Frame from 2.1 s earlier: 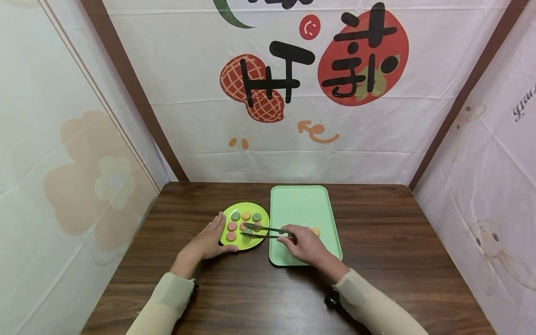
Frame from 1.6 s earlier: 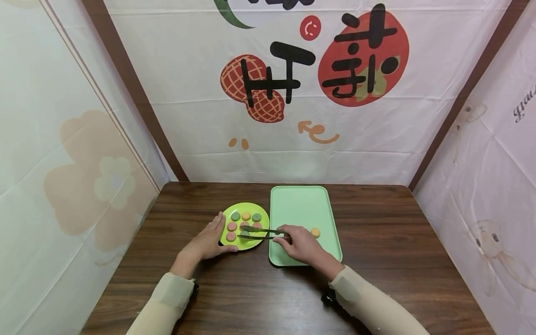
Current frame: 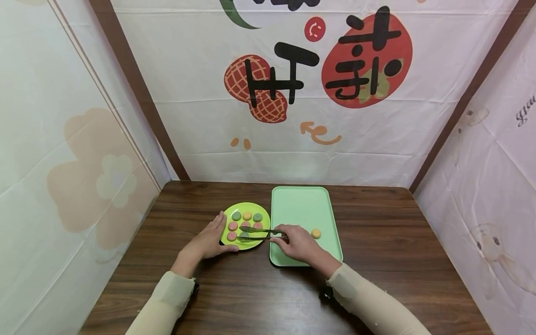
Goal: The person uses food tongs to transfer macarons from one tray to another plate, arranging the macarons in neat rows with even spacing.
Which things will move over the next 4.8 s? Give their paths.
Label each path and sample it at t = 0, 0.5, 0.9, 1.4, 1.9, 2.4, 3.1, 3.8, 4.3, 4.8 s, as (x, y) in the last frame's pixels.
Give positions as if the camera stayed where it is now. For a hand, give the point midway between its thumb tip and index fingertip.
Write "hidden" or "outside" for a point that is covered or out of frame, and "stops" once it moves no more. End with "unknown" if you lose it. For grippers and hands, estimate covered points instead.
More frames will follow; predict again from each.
dark food tongs: (263, 234) (268, 232) (277, 231) (288, 228) (299, 226) (312, 225) (327, 229) (334, 234) stops
right hand: (260, 237) (269, 235) (277, 235) (287, 233) (298, 231) (311, 231) (327, 235) (333, 241) stops

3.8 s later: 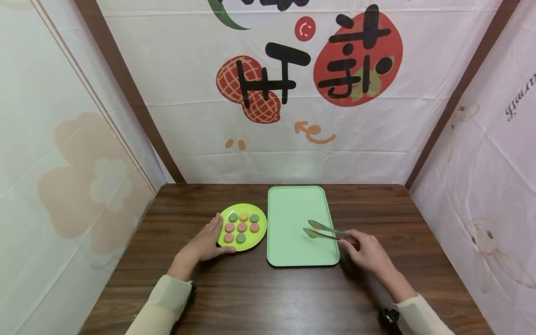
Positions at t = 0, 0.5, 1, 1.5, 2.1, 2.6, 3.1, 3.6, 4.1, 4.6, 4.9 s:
dark food tongs: (330, 233) (331, 234) (331, 234) (327, 232) (319, 231) (312, 228) (303, 228) (296, 227) (288, 228) (279, 230) (275, 232)
yellow macaron: (313, 233) (314, 231) (314, 231) (309, 229) (302, 226) (294, 225) (286, 225) (278, 225) (269, 226) (261, 229) (257, 231)
right hand: (329, 240) (330, 242) (331, 243) (326, 239) (318, 236) (311, 235) (303, 234) (295, 233) (287, 233) (279, 233) (275, 235)

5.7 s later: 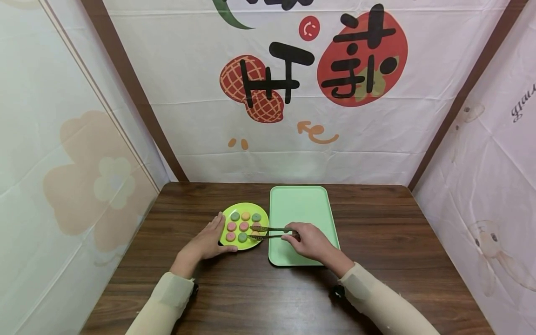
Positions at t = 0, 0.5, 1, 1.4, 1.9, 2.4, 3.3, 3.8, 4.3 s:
dark food tongs: (273, 233) (272, 233) (272, 233) (272, 232) (272, 232) (275, 231) (298, 226) (314, 223) (329, 221)
right hand: (272, 235) (270, 234) (270, 234) (271, 234) (271, 234) (274, 233) (297, 230) (313, 228) (327, 227)

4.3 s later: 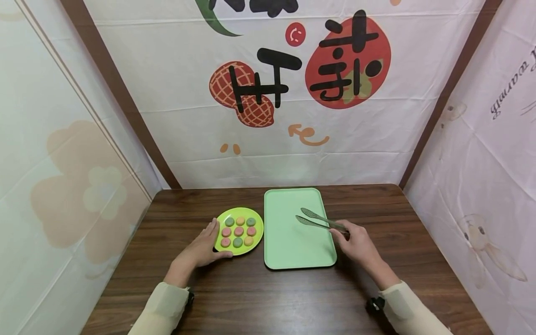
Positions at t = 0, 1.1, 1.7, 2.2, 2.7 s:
dark food tongs: (322, 221) (347, 216) (351, 217) (348, 216) (346, 218)
right hand: (320, 228) (347, 224) (349, 223) (346, 225) (342, 230)

